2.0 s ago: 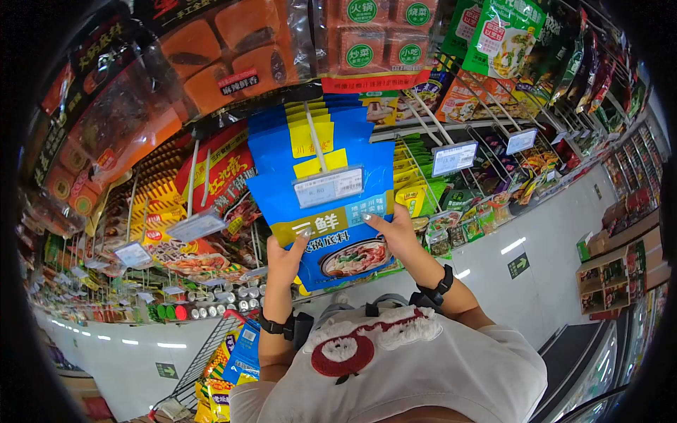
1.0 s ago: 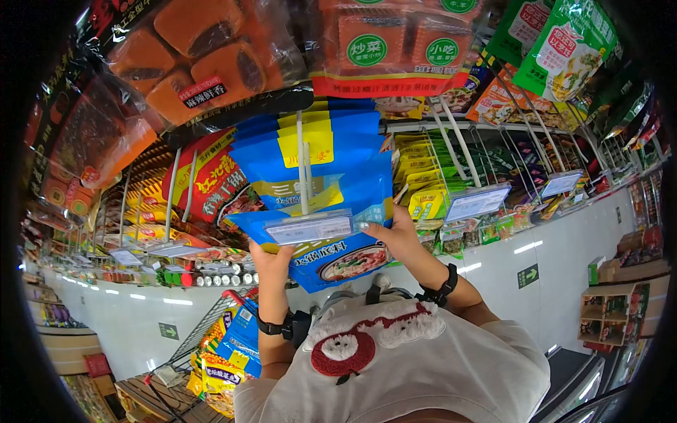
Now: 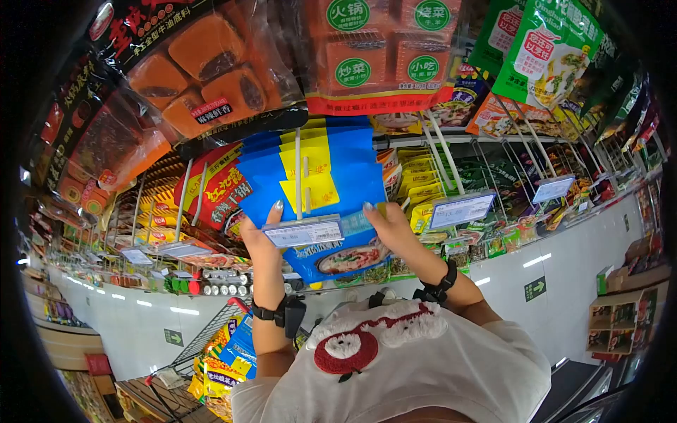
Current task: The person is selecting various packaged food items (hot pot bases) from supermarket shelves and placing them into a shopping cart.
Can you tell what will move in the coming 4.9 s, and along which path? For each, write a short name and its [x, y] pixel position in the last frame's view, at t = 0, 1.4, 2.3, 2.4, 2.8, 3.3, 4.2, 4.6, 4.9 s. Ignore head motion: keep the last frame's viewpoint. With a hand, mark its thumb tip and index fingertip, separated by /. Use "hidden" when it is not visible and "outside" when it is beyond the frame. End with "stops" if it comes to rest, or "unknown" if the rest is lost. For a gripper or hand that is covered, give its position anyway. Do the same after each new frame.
blue hot pot base packet: [326, 227] [321, 194] stops
blue hot pot base packet: [242, 349] [242, 349] [244, 352] [246, 351] [243, 350] [211, 370] [166, 339] [177, 333] [181, 323]
left hand: [275, 208]/[275, 206] [251, 299]/[242, 294] [246, 371]/[246, 375] [245, 371]/[244, 374] [237, 365]/[240, 368] [197, 385]/[197, 375] [225, 386]/[197, 358] [227, 374]/[210, 360] [223, 361]/[212, 345]
right hand: [363, 205]/[367, 224] [314, 298]/[316, 295] [254, 340]/[274, 339] [262, 337]/[282, 337] [265, 337]/[282, 342] [234, 350]/[237, 362] [228, 352]/[213, 329] [254, 354]/[233, 319] [260, 342]/[240, 313]

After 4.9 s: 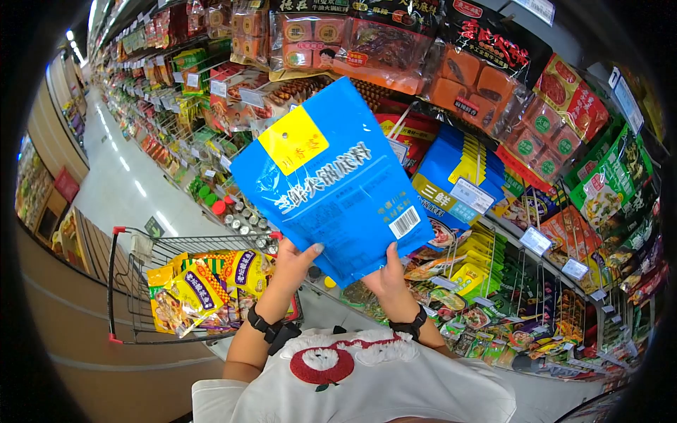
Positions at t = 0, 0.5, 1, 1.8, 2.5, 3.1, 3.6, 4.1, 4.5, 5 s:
blue hot pot base packet: [331, 185] [345, 232] [392, 264] [421, 253] [456, 229] [462, 227] [461, 224] [458, 220] [457, 226] [456, 229]
left hand: [320, 246]/[318, 228] [325, 257]/[345, 249] [369, 279]/[387, 283] [397, 260]/[400, 258] [434, 220]/[426, 196] [463, 224]/[461, 197] [464, 221]/[462, 200] [459, 223]/[456, 206] stops
right hand: [394, 243]/[366, 223] [358, 246]/[336, 248] [375, 255]/[358, 257] [447, 253]/[447, 244] [478, 232]/[477, 228] [477, 229]/[476, 225] [476, 228]/[473, 223] [474, 227]/[471, 225] [470, 230]/[468, 226] [470, 232]/[467, 228]

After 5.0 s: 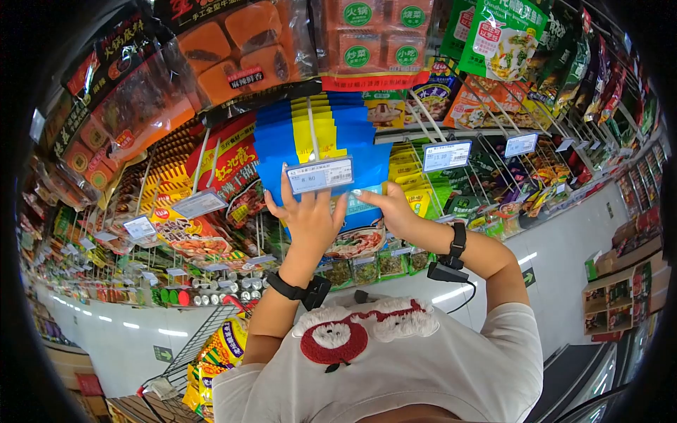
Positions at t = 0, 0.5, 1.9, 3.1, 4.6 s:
blue hot pot base packet: [347, 199] [348, 197] [329, 188] [325, 191] [325, 191]
yellow pickled fish seasoning packet: [208, 389] [208, 389] [208, 389] [208, 389] [227, 403]
left hand: [344, 194]/[328, 182] [343, 197]/[324, 183] [324, 200]/[289, 172] [351, 289]/[346, 279] [232, 416]/[234, 422]
right hand: [361, 196]/[356, 192] [359, 197]/[357, 195] [348, 173]/[351, 177] [362, 252]/[363, 248] [245, 381]/[243, 367]

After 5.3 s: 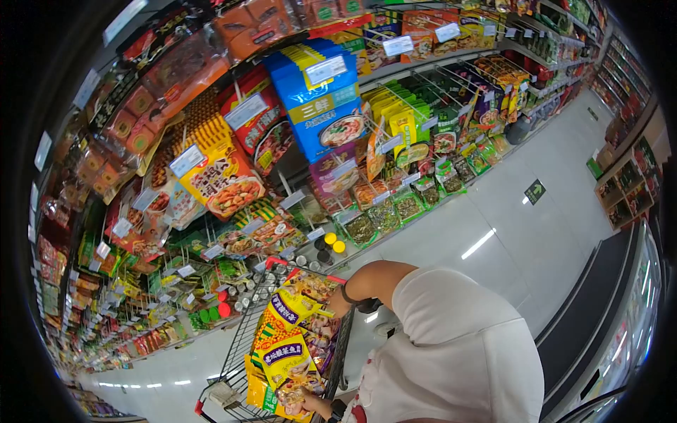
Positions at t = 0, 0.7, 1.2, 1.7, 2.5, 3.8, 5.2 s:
yellow pickled fish seasoning packet: [290, 372] [322, 350] [327, 321] [319, 345] [304, 339] [581, 162] [608, 108]
wire shopping cart with red corners: [277, 347] [277, 347] [277, 347] [277, 347] [282, 363] [442, 298] [551, 193]
left hand: [302, 385]/[299, 386] [324, 367]/[324, 368] [338, 360]/[335, 363] [326, 370]/[324, 374] [349, 367]/[353, 374] [499, 281]/[486, 288] [569, 194]/[561, 206]
right hand: [337, 317]/[334, 309] [355, 327]/[361, 321] [363, 325]/[361, 319] [358, 344]/[353, 337] [383, 349]/[367, 351] [512, 241]/[501, 249] [561, 163]/[552, 157]

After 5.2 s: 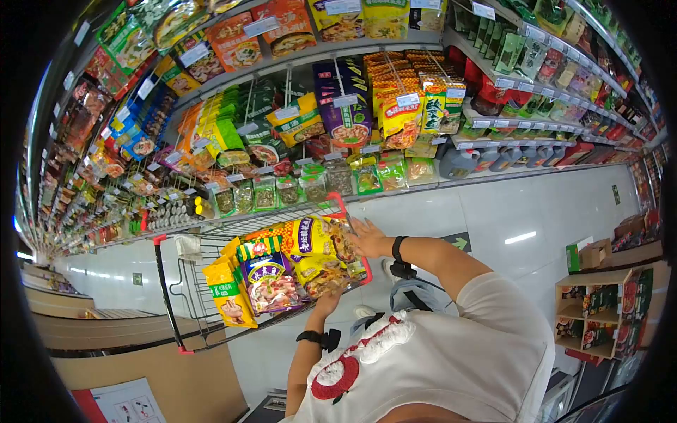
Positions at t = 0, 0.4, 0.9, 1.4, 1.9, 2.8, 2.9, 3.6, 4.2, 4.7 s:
yellow pickled fish seasoning packet: [323, 276] [423, 161] [423, 161] [328, 186] [289, 200] [282, 183] [283, 180] [266, 149] [215, 145] [248, 116]
wire shopping cart with red corners: [262, 275] [288, 261] [288, 268] [267, 263] stops
left hand: [341, 290]/[334, 292] [360, 298]/[341, 282] [351, 287]/[337, 273] [316, 275]/[319, 275] [308, 268]/[306, 273] [328, 242]/[327, 247] [327, 240]/[329, 247] [306, 213]/[307, 215] [275, 176]/[291, 179] [287, 172]/[289, 159]
right hand: [355, 250]/[346, 234] [377, 228]/[366, 215] [362, 203]/[354, 187] [360, 213]/[364, 211] [343, 226]/[351, 221] [336, 240]/[334, 219] [335, 240]/[332, 219] [326, 221]/[323, 201] [316, 169]/[318, 167] [324, 119]/[316, 115]

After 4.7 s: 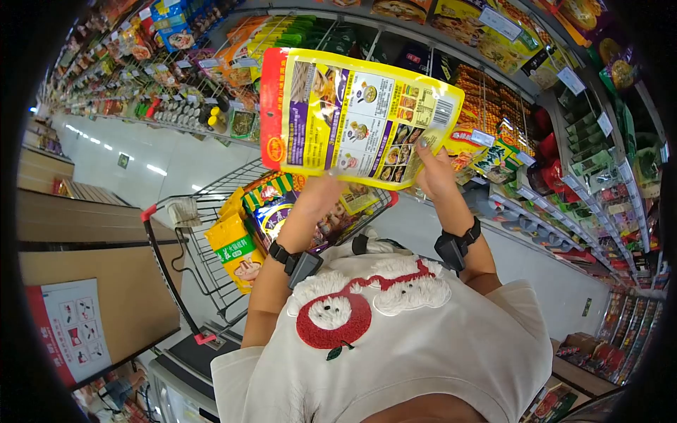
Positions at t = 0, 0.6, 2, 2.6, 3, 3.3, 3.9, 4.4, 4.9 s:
yellow pickled fish seasoning packet: [358, 116] [341, 125] [387, 120] [373, 126] [349, 133] [326, 142] [351, 138] [413, 83] [413, 66]
left hand: [347, 176]/[351, 154] [305, 149]/[294, 120] [357, 192]/[353, 166] [347, 198]/[345, 175] [326, 201]/[324, 180] [308, 209]/[307, 187] [323, 192]/[324, 173] [390, 102]/[384, 96] [406, 78]/[401, 78]
right hand: [419, 140]/[411, 126] [414, 178]/[406, 152] [434, 170]/[421, 160] [423, 175]/[411, 162] [403, 177]/[392, 165] [380, 186]/[371, 172] [394, 177]/[387, 165] [458, 98]/[441, 91] [440, 74]/[435, 71]

